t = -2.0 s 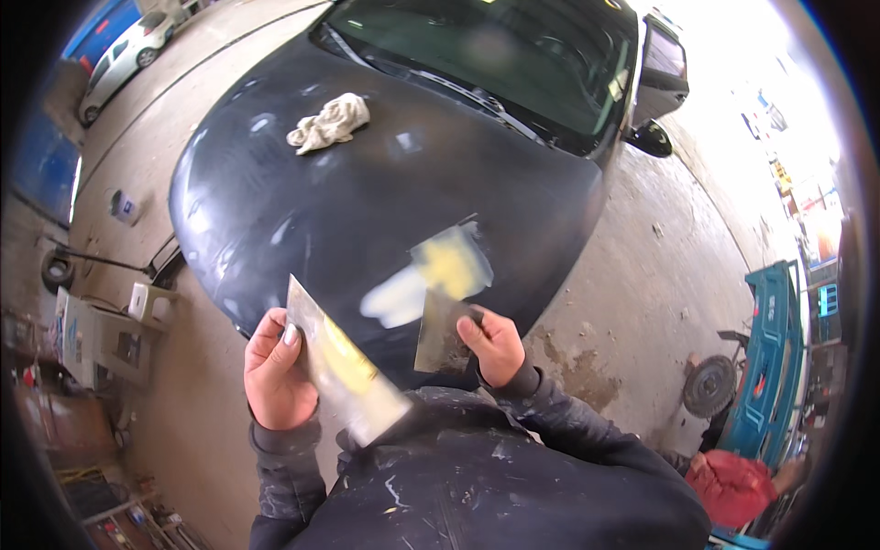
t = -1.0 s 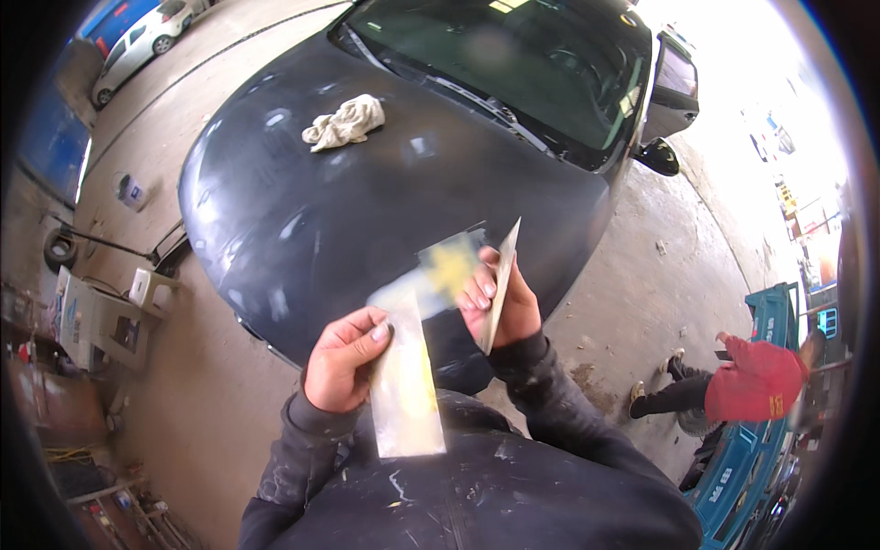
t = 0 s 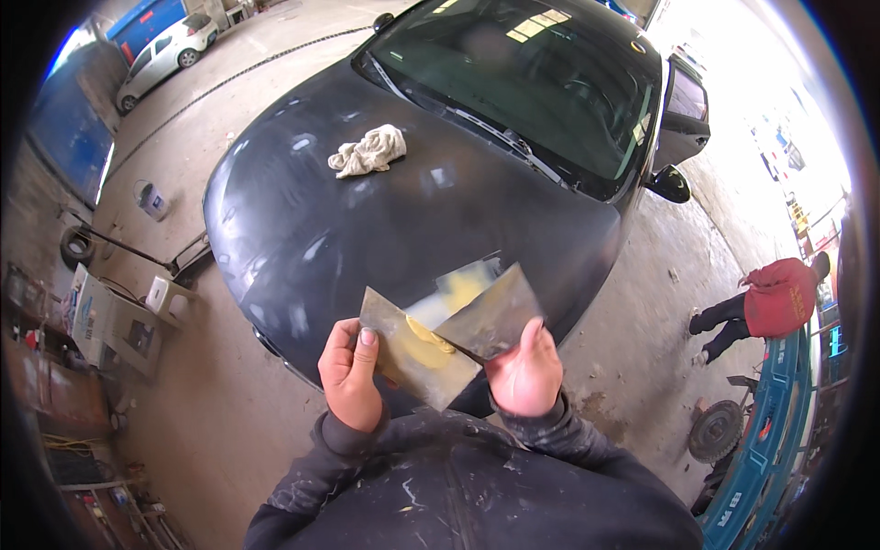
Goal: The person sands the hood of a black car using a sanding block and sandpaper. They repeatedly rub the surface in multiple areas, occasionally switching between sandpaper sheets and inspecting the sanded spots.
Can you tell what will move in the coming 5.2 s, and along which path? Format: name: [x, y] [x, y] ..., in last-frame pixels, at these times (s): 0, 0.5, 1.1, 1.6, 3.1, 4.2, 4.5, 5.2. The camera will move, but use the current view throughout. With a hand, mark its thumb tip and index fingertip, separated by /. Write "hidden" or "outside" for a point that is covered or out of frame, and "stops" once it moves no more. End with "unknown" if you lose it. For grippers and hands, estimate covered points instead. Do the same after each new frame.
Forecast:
large rectangular metal putty spreader: [413, 351] [375, 315] [357, 331] [315, 332] [345, 350] [340, 348] [344, 347] [346, 345]
small dark metal putty spreader: [491, 315] [496, 312] [415, 320] [466, 294] [478, 300] [468, 271] [467, 276] [493, 338]
left hand: [364, 327]/[374, 323] [333, 340]/[329, 327] [363, 373]/[347, 357] [291, 365]/[284, 354] [316, 372]/[306, 369] [309, 367]/[304, 366] [310, 368]/[306, 366] [314, 361]/[308, 360]
right hand: [537, 320]/[502, 310] [524, 307]/[507, 293] [404, 359]/[397, 327] [478, 309]/[460, 297] [475, 316]/[454, 307] [463, 284]/[447, 275] [463, 294]/[445, 283] [488, 355]/[471, 343]

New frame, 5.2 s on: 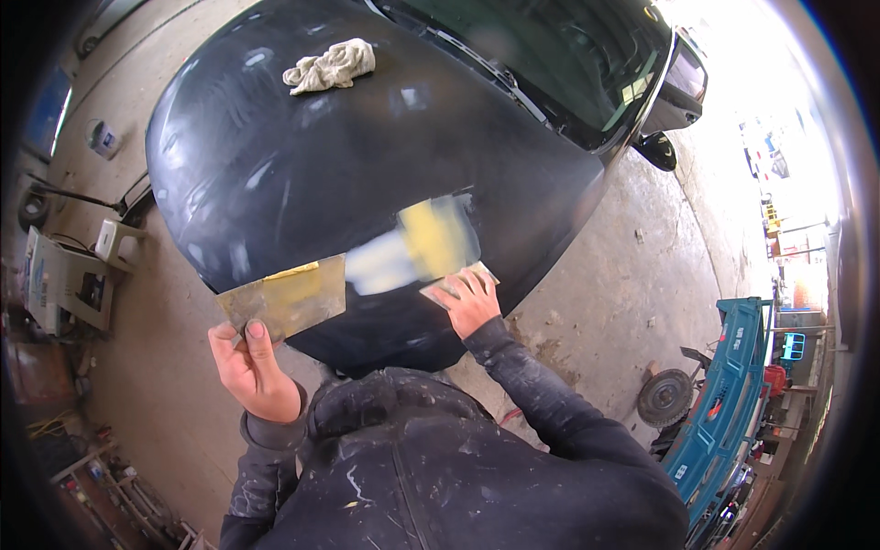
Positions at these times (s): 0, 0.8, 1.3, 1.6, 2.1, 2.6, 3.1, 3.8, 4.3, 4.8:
large rectangular metal putty spreader: [287, 300] [272, 312] [279, 305] [284, 301] [290, 303] [277, 314] [295, 304] [283, 308] [282, 315] [295, 303]
small dark metal putty spreader: [458, 283] [429, 206] [445, 237] [452, 268] [470, 219] [458, 208] [479, 263] [430, 204] [441, 229] [458, 277]
left hand: [250, 323]/[243, 321] [235, 340]/[232, 336] [242, 332]/[236, 327] [247, 327]/[243, 326] [250, 329]/[246, 327] [241, 344]/[235, 339] [255, 330]/[250, 328] [243, 337]/[239, 333] [246, 342]/[240, 337] [256, 325]/[253, 323]
right hand: [451, 303]/[433, 287] [421, 221]/[400, 211] [435, 259]/[413, 244] [446, 288]/[423, 274] [452, 234]/[437, 222] [449, 227]/[430, 211] [465, 280]/[451, 265] [423, 221]/[405, 206] [435, 246]/[413, 230] [452, 299]/[434, 281]

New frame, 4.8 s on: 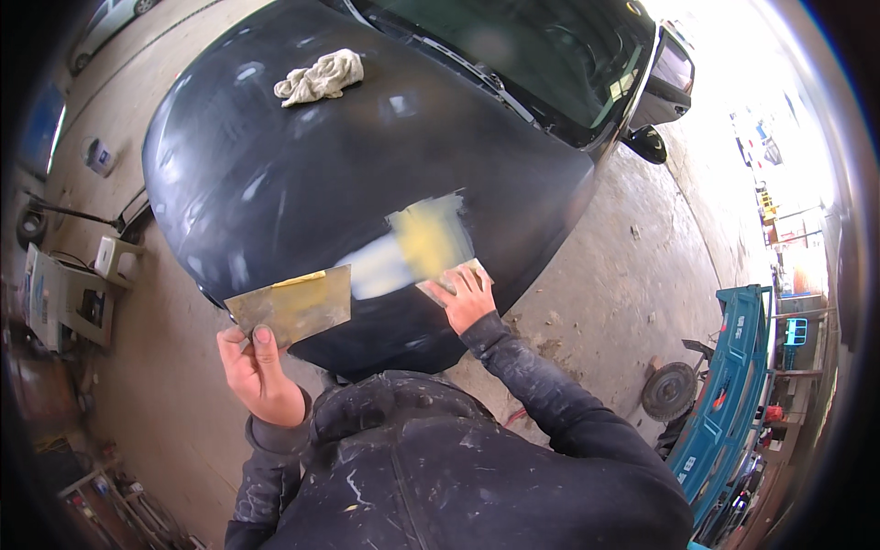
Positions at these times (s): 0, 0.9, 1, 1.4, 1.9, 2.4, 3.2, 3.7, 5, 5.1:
large rectangular metal putty spreader: [293, 307] [359, 318] [342, 300] [338, 305] [311, 325] [308, 327] [313, 326] [316, 325] [312, 331] [312, 331]
small dark metal putty spreader: [454, 279] [441, 314] [456, 299] [405, 310] [502, 218] [431, 212] [428, 213] [437, 238] [419, 210] [419, 211]
left hand: [255, 329]/[252, 328] [295, 305]/[296, 294] [274, 303]/[276, 294] [314, 334]/[302, 319] [290, 331]/[284, 329] [284, 329]/[279, 333] [290, 327]/[285, 331] [292, 328]/[288, 330] [288, 335]/[285, 338] [288, 335]/[285, 337]
right hand: [449, 301]/[430, 284] [445, 333]/[426, 293] [465, 310]/[451, 283] [436, 290]/[433, 288] [520, 210]/[520, 189] [425, 229]/[406, 217] [422, 229]/[401, 218] [434, 258]/[411, 242] [411, 227]/[395, 217] [411, 227]/[395, 217]

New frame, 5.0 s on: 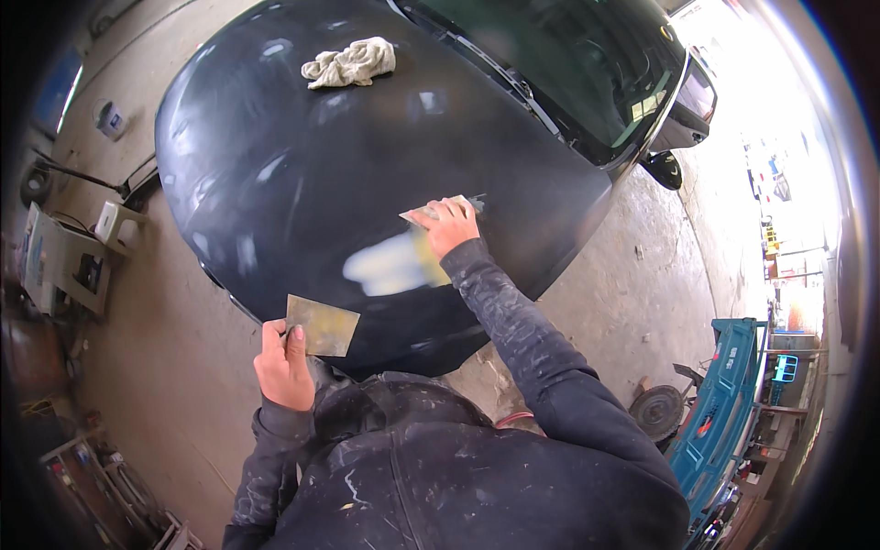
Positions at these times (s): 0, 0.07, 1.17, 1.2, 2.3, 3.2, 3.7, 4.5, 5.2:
large rectangular metal putty spreader: [322, 326] [323, 325] [328, 318] [328, 318] [325, 321] [331, 323] [331, 326] [337, 322] [389, 328]
small dark metal putty spreader: [437, 210] [437, 211] [471, 280] [471, 272] [455, 249] [464, 209] [457, 209] [482, 287] [454, 314]
left hand: [298, 328]/[293, 330] [297, 328]/[293, 329] [304, 318]/[298, 319] [303, 318]/[297, 318] [299, 322]/[296, 324] [306, 321]/[300, 323] [305, 325]/[299, 327] [311, 320]/[306, 321] [334, 310]/[335, 305]
right hand: [428, 226]/[412, 214] [428, 227]/[412, 214] [457, 298]/[443, 283] [459, 287]/[445, 272] [440, 269]/[426, 253] [452, 223]/[439, 207] [446, 227]/[434, 211] [472, 304]/[461, 289] [468, 338]/[437, 296]

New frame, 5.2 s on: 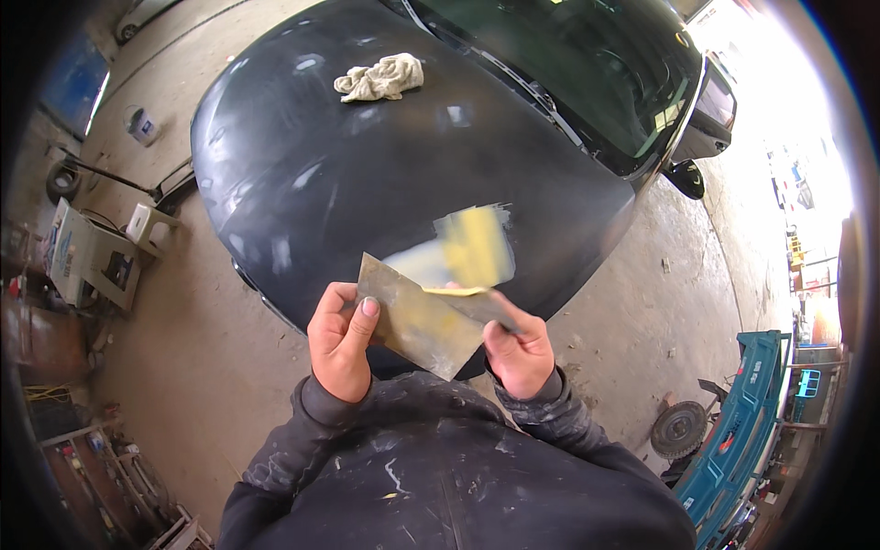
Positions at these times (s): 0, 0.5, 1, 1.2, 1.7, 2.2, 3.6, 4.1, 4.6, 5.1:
large rectangular metal putty spreader: [417, 320] [439, 371] [343, 340] [352, 349] [349, 354] [362, 352] [413, 321] [353, 299] [356, 323] [366, 323]
small dark metal putty spreader: [477, 307] [468, 369] [489, 232] [470, 216] [468, 223] [481, 248] [498, 296] [551, 250] [494, 207] [516, 272]
left hand: [366, 301]/[368, 297] [408, 318]/[408, 312] [310, 308]/[315, 301] [313, 317]/[315, 310] [307, 326]/[311, 319] [319, 321]/[324, 315] [368, 304]/[370, 301] [298, 282]/[303, 280] [302, 306]/[304, 302] [311, 305]/[317, 300]
right hand: [490, 329]/[462, 291] [463, 331]/[446, 342] [496, 240]/[484, 224] [469, 227]/[449, 217] [469, 237]/[446, 226] [478, 263]/[453, 250] [525, 319]/[505, 271] [569, 247]/[567, 232] [486, 220]/[475, 209] [508, 290]/[498, 275]

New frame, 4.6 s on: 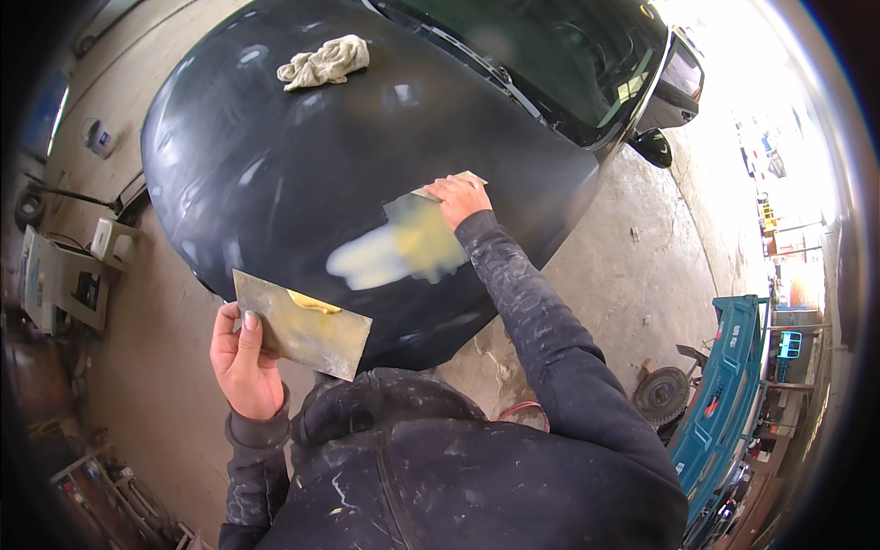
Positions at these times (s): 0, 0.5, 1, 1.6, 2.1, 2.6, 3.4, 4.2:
large rectangular metal putty spreader: [303, 324] [314, 324] [351, 317] [321, 289] [353, 321] [288, 324] [296, 331] [308, 324]
small dark metal putty spreader: [448, 186] [476, 252] [467, 269] [439, 306] [464, 237] [440, 199] [434, 207] [461, 281]
left hand: [245, 313]/[248, 308] [255, 311]/[261, 305] [298, 301]/[301, 297] [266, 301]/[264, 287] [327, 327]/[320, 317] [257, 328]/[251, 326] [265, 334]/[257, 332] [267, 326]/[270, 319]
right hand: [441, 201]/[429, 189] [469, 271]/[458, 256] [494, 284]/[487, 249] [461, 301]/[457, 279] [503, 234]/[497, 220] [432, 212]/[415, 200] [430, 224]/[409, 214] [457, 296]/[438, 282]

